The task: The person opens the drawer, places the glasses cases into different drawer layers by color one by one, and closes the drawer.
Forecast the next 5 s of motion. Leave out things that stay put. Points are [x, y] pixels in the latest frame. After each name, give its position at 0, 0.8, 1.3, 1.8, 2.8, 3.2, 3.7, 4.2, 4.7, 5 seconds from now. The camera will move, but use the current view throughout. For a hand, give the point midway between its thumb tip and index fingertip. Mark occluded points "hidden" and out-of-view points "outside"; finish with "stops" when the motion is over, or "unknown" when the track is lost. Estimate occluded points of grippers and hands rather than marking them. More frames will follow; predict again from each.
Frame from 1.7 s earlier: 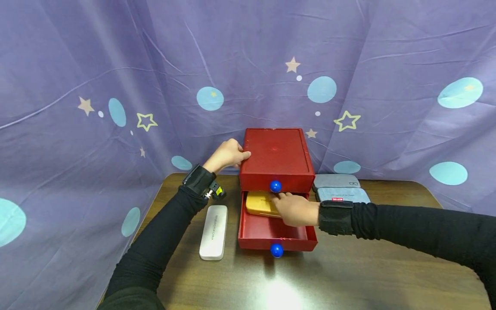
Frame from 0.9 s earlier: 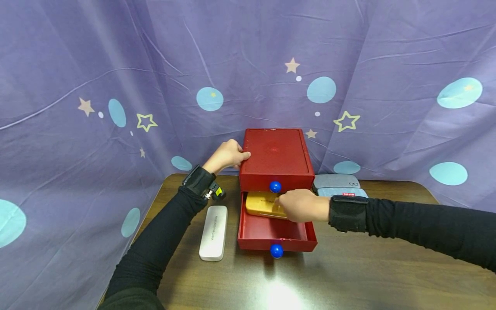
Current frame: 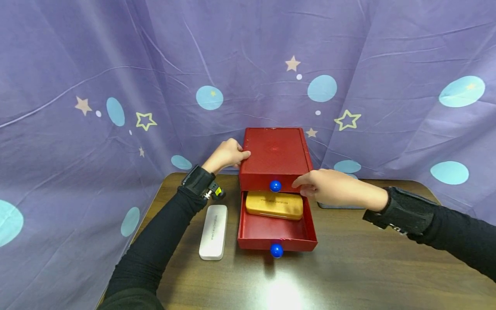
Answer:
right hand: [303, 194] [335, 183] [347, 187] [346, 193] [348, 201] [348, 200] [349, 203] stops

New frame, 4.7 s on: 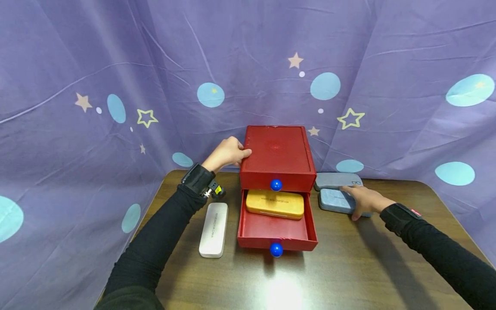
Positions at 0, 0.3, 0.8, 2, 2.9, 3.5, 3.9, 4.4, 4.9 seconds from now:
light blue glasses case: [346, 202] [345, 203] [345, 202] [356, 189] [354, 162] [328, 172] [312, 184] [299, 205] [292, 215]
right hand: [353, 205] [351, 205] [351, 203] [358, 189] [358, 164] [331, 175] [315, 188] [300, 206] [294, 216]

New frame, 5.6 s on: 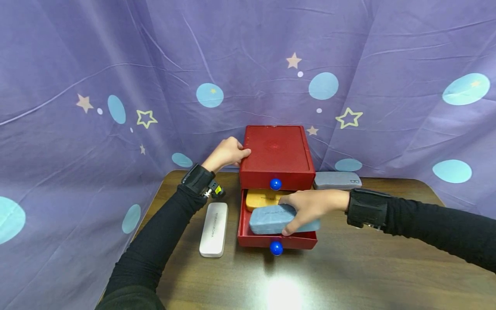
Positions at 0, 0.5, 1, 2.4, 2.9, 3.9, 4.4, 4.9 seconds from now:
right hand: [285, 220] [283, 222] [281, 220] [283, 226] [285, 228] [285, 228] [276, 220] [267, 246]

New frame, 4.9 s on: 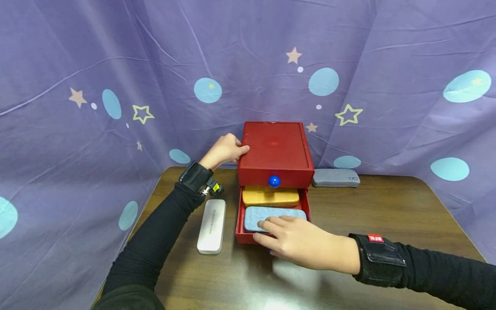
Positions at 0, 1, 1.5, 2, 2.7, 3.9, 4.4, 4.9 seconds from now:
red drawer with blue knob: [254, 236] [275, 235] [275, 234] [276, 226] [275, 209] [274, 193] stops
right hand: [267, 243] [273, 259] [274, 256] [272, 244] [274, 225] [274, 207] stops

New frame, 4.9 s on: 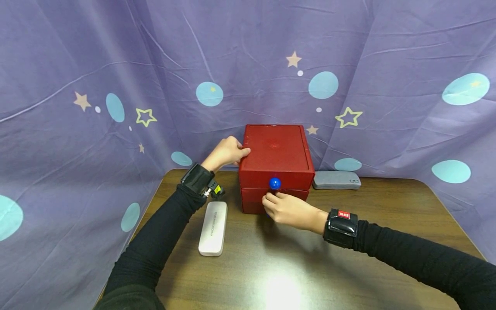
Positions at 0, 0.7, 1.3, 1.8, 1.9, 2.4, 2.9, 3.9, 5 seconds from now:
red drawer with blue knob: [258, 208] [258, 208] [273, 207] [272, 208] [272, 210] [272, 222] [274, 234] [274, 240] [274, 240]
right hand: [273, 206] [269, 222] [273, 219] [273, 224] [273, 227] [275, 252] [278, 278] [277, 292] [341, 183]

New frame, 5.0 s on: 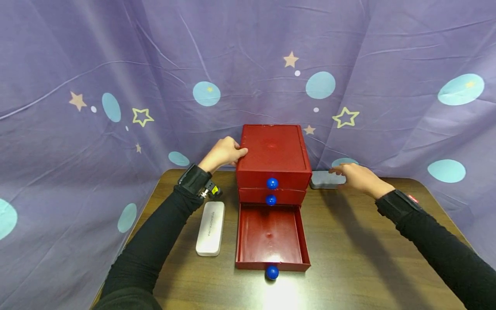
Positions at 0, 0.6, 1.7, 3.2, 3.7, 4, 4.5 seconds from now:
grey glasses case: [334, 179] [334, 179] [332, 183] [339, 155] [328, 154] [312, 174] [289, 208]
right hand: [339, 183] [339, 180] [338, 184] [346, 161] [334, 161] [318, 180] [293, 210]

